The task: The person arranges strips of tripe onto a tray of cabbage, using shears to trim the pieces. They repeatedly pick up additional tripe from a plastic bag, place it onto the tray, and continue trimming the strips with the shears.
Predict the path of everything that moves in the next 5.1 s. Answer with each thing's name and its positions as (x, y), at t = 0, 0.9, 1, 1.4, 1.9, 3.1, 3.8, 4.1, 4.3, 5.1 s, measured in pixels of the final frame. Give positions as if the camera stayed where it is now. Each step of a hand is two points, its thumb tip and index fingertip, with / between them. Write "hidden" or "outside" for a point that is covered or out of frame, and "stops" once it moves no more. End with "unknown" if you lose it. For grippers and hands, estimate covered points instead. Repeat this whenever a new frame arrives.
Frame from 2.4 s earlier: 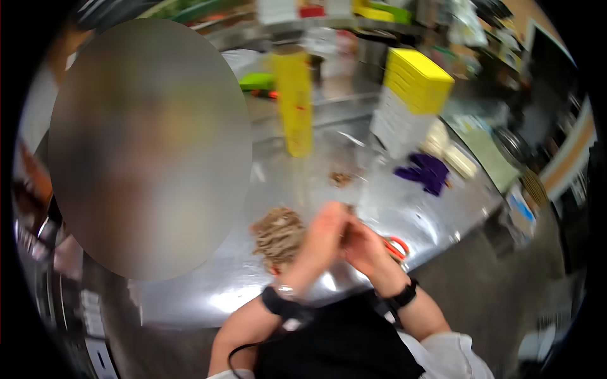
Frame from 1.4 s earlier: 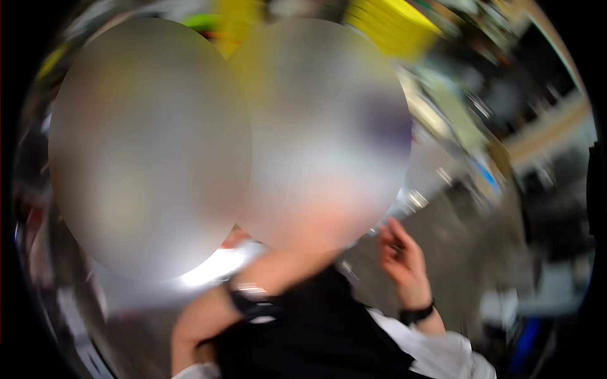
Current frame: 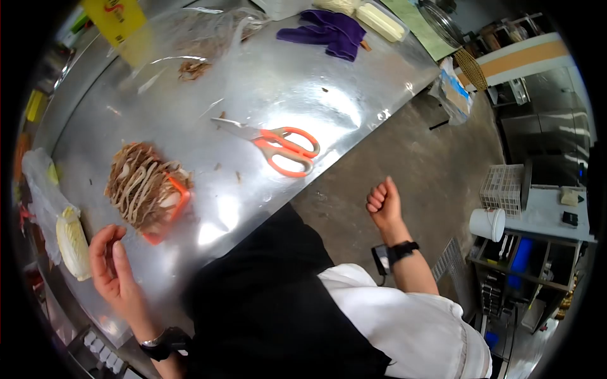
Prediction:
long brown tripe strip: hidden (129, 247) (130, 244) (121, 236) (102, 274) (108, 265) (104, 274) (118, 251) (133, 247) (153, 212)
left hand: (117, 246)/(111, 228) (138, 246)/(129, 242) (137, 241)/(128, 236) (113, 272)/(105, 259) (77, 276)/(89, 253) (110, 279)/(91, 270) (102, 295)/(106, 277) (108, 272)/(118, 258) (126, 271)/(124, 255) (137, 240)/(140, 239)
right hand: (390, 179)/(386, 196) (111, 266)/(102, 234) (113, 269)/(102, 232) (130, 261)/(113, 223) (127, 277)/(109, 259) (103, 286)/(97, 284) (106, 285)/(97, 267) (124, 242)/(117, 236) (150, 220)/(140, 214) (173, 177)/(179, 179)

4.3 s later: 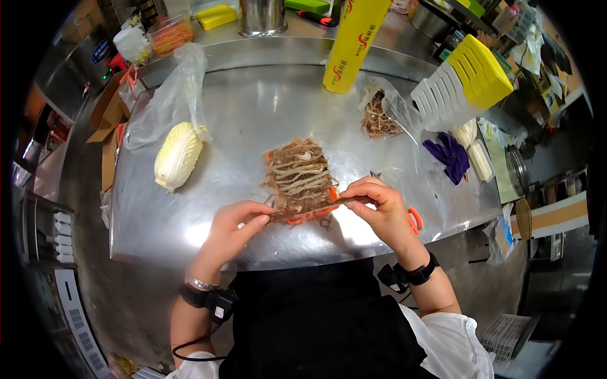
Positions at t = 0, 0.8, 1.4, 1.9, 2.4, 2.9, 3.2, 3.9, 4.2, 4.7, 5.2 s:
orange-handled kitchen shears: (406, 210) (406, 210) (406, 210) (406, 210) (395, 215) (335, 253) (325, 247) (382, 215) (390, 213) stops
long brown tripe strip: (305, 209) (314, 200) (313, 200) (316, 202) (302, 203) (303, 204) (303, 203) (305, 199) hidden hidden hidden
short brown tripe piece: hidden hidden hidden hidden hidden hidden hidden (258, 215) (270, 211) (305, 222) (313, 208)
left hand: (267, 220)/(271, 207) (280, 207)/(278, 208) (286, 209)/(283, 206) (288, 207)/(282, 201) (268, 215)/(265, 208) (276, 210)/(273, 204) (276, 213)/(273, 210) (256, 204)/(256, 201) (269, 206)/(265, 197) (287, 224)/(288, 217) (293, 215)/(293, 212)
right hand: (346, 204)/(342, 195) (342, 189)/(340, 193) (333, 195)/(336, 191) (365, 198)/(368, 188) (403, 240)/(405, 220) (337, 266)/(327, 258) (321, 255)/(318, 254) (387, 230)/(392, 215) (355, 230)/(358, 213) (323, 226)/(319, 215) (328, 207)/(331, 200)

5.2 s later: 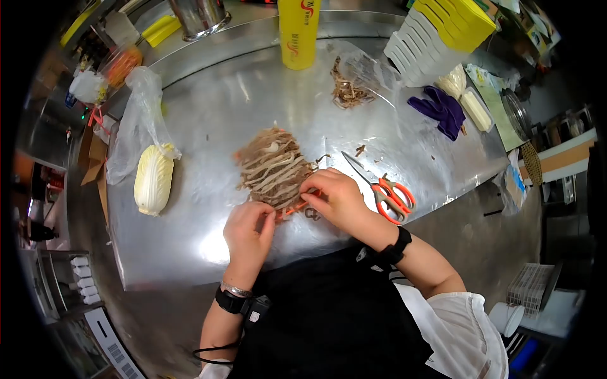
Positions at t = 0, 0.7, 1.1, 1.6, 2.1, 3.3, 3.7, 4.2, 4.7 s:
short brown tripe piece: (288, 204) (288, 201) (271, 208) (279, 203) (268, 205) hidden hidden hidden hidden
brown tripe strip: hidden hidden hidden hidden hidden (327, 96) (322, 166) (284, 232) (274, 204)
left hand: (271, 215)/(268, 213) (275, 213)/(270, 208) (265, 222)/(255, 214) (263, 221)/(255, 214) (239, 223)/(236, 218) (250, 182)/(252, 168) (299, 149)/(320, 150) (258, 248)/(256, 242) (252, 215)/(250, 210)
right hand: (305, 198)/(306, 190) (304, 194)/(306, 189) (286, 204)/(286, 197) (328, 125)/(326, 121) (355, 96)/(356, 100) (365, 63)/(359, 69) (334, 134)/(354, 137) (312, 224)/(313, 218) (297, 195)/(298, 189)

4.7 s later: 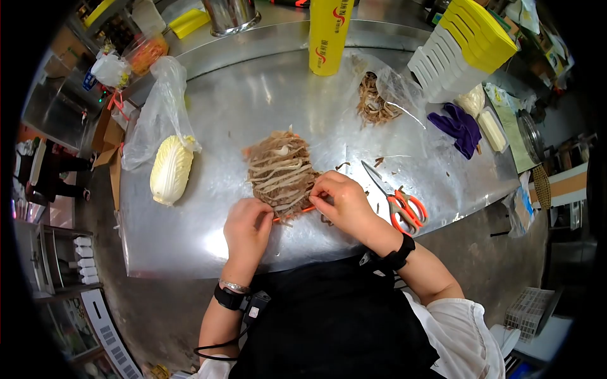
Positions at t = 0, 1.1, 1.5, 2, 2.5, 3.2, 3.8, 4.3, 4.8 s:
long pale tripe strip: hidden hidden hidden hidden (386, 109) (377, 114) (315, 222) (286, 213) (284, 210)
left hand: (268, 214)/(267, 209) (272, 219)/(272, 213) (258, 220)/(257, 213) (250, 226)/(251, 221) (259, 229)/(260, 225) (272, 201)/(272, 191) (276, 243)/(280, 233) (250, 228)/(250, 224) (251, 226)/(250, 219)
right hand: (315, 199)/(317, 194) (320, 204)/(322, 200) (364, 153)/(365, 149) (379, 107)/(380, 106) (390, 107)/(392, 105) (391, 96)/(391, 97) (357, 215)/(353, 206) (317, 210)/(318, 202) (316, 203)/(314, 194)

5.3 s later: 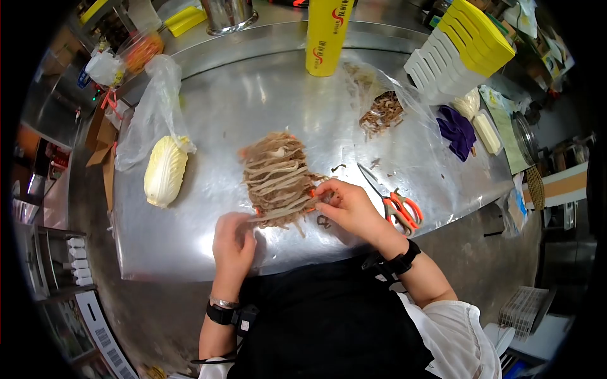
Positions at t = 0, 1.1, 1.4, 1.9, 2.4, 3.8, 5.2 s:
orange-handled kitchen shears: (391, 201) (391, 201) (391, 201) (391, 201) (390, 199) (374, 250) (396, 206)
long pale tripe strip: (285, 211) (287, 208) (282, 209) (294, 207) (293, 218) (312, 217) (318, 223)
left hand: (246, 231)/(247, 218) (267, 215)/(264, 213) (269, 217)/(265, 216) (285, 216)/(279, 216) (261, 215)/(258, 208) (291, 236)/(287, 230) (308, 238)/(309, 228)
right hand: (319, 206)/(319, 197) (312, 199)/(314, 195) (300, 216)/(300, 212) (309, 208)/(312, 204) (393, 210)/(398, 198) (383, 263)/(366, 248) (330, 234)/(324, 219)

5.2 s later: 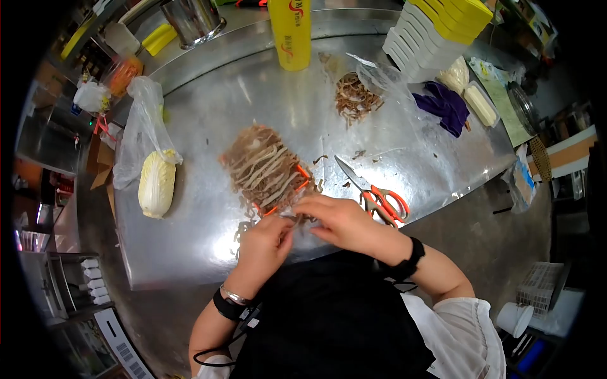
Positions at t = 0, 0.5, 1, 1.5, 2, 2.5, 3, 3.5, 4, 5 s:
orange-handled kitchen shears: (372, 192) (372, 192) (372, 192) (372, 192) (372, 192) (372, 192) (373, 194) (380, 191) (344, 196) (303, 173)
long pale tripe strip: (296, 218) (287, 204) (281, 192) (283, 191) (284, 199) (284, 201) (284, 199) hidden hidden hidden
left hand: (291, 234)/(291, 223) (268, 222)/(268, 216) (266, 209)/(263, 205) (265, 207)/(265, 205) (269, 221)/(265, 215) (268, 223)/(265, 216) (267, 166)/(248, 136) (275, 146)/(267, 131) (269, 149)/(268, 138) (265, 149)/(263, 136)
right hand: (310, 228)/(301, 213) (306, 200)/(305, 190) (300, 184)/(297, 178) (301, 180)/(300, 176) (304, 195)/(303, 190) (302, 190)/(302, 184) (390, 219)/(391, 198) (391, 223)/(393, 200) (352, 230)/(343, 202) (312, 190)/(304, 173)

